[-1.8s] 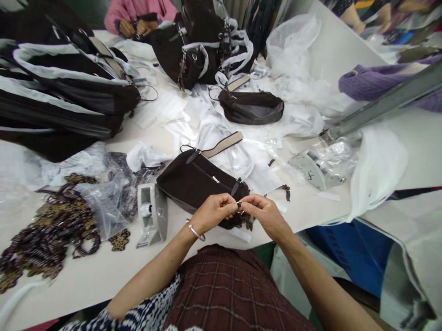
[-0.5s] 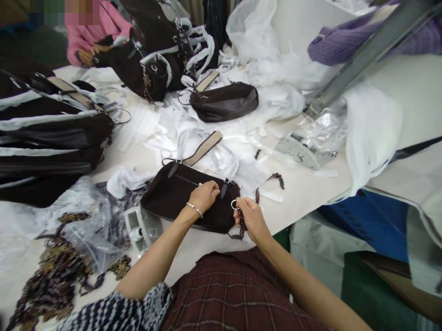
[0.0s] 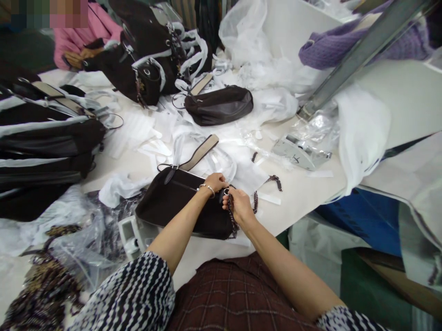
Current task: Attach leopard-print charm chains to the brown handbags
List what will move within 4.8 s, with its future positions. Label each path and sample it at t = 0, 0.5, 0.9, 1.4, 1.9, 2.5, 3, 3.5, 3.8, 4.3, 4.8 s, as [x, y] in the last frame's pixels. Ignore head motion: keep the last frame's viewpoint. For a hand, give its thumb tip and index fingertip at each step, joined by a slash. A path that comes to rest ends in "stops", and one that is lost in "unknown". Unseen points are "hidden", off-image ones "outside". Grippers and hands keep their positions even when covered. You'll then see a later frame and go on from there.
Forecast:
left hand: [229, 186]/[224, 184] [224, 187]/[218, 189] [223, 189]/[218, 191] [224, 189]/[218, 191] [223, 191]/[218, 192] [222, 192]/[217, 193] stops
right hand: [229, 187]/[230, 192] [228, 187]/[230, 192] [227, 188]/[229, 193] [226, 189]/[228, 195] [227, 188]/[228, 193] [224, 197]/[224, 199] unknown

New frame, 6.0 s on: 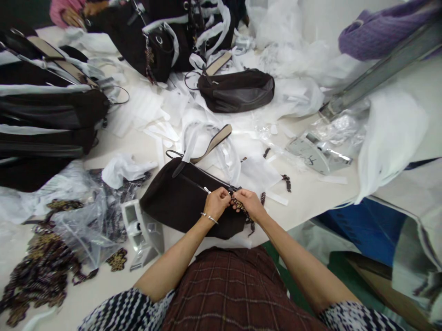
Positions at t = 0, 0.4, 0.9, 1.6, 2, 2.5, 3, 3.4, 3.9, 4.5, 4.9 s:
leopard-print charm chain with ring clasp: [238, 206] [236, 204] [237, 197] [239, 197] [241, 197] [239, 197] [236, 197] [238, 198] [233, 203] [237, 222] [241, 217]
left hand: [230, 197]/[229, 199] [230, 194]/[230, 198] [232, 186]/[231, 187] [234, 188]/[231, 191] [235, 190]/[232, 191] [234, 189]/[231, 190] [233, 187]/[231, 188] [233, 191]/[231, 187] [228, 198]/[226, 195] [229, 202]/[229, 203] [233, 199]/[230, 202]
right hand: [233, 194]/[234, 198] [232, 198]/[236, 192] [235, 196]/[235, 190] [236, 195]/[236, 189] [237, 195]/[238, 188] [236, 196]/[235, 190] [234, 194]/[234, 189] [233, 197]/[233, 190] [228, 203]/[227, 196] [233, 200]/[231, 203] [235, 198]/[231, 202]

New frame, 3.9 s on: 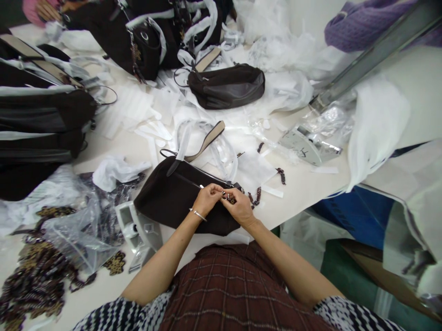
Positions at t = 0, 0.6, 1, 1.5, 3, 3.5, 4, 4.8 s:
leopard-print charm chain with ring clasp: [229, 198] [233, 216] [237, 211] [234, 206] [238, 199] stops
left hand: [224, 193]/[222, 191] [224, 197]/[225, 198] [228, 194]/[225, 197] [227, 192]/[221, 196] [229, 184]/[228, 184] [228, 184]/[224, 185] stops
right hand: [224, 198]/[223, 192] [228, 195]/[227, 198] [230, 193]/[227, 197] [232, 193]/[225, 196] [237, 183]/[237, 189] [236, 183]/[235, 185] stops

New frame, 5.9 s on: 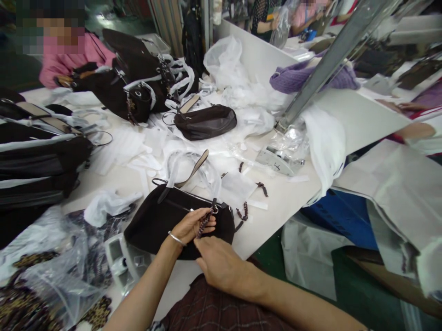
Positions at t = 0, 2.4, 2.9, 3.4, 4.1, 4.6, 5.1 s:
leopard-print charm chain with ring clasp: [204, 223] [201, 208] [201, 208] [201, 208] [201, 208] [198, 205] [202, 208]
left hand: [209, 210]/[213, 212] [270, 173]/[269, 175] [258, 173]/[254, 159] [249, 192]/[257, 200] [251, 220]/[251, 222] [211, 211]/[214, 204] [213, 209]/[214, 206]

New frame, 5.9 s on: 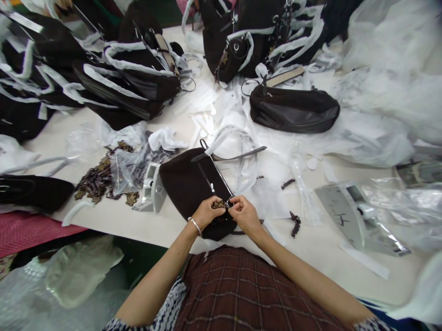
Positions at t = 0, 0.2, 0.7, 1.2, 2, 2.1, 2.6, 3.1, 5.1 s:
leopard-print charm chain with ring clasp: [220, 205] [221, 205] [222, 212] [222, 214] [224, 211] [224, 211] [225, 214] [227, 214] hidden
left hand: [227, 210]/[224, 206] [227, 210]/[225, 205] [223, 205]/[225, 207] [226, 206]/[226, 208] [225, 200]/[226, 203] [226, 199]/[226, 203] [221, 192]/[223, 196] [230, 201]/[231, 194] [236, 202]/[234, 200]
right hand: [231, 209]/[231, 203] [231, 210]/[231, 204] [230, 208]/[231, 202] [230, 209]/[230, 204] [230, 209]/[229, 205] [230, 209]/[229, 204] [233, 203]/[229, 203] [234, 204]/[233, 204] [238, 199]/[238, 200]

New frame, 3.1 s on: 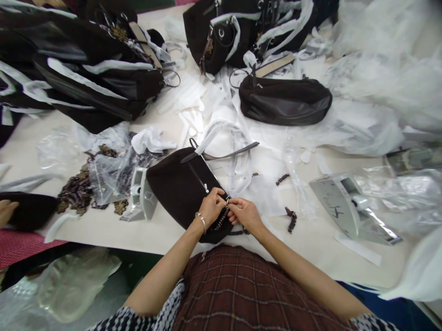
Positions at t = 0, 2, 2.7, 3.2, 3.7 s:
leopard-print charm chain with ring clasp: [222, 216] hidden hidden [239, 225] [233, 220]

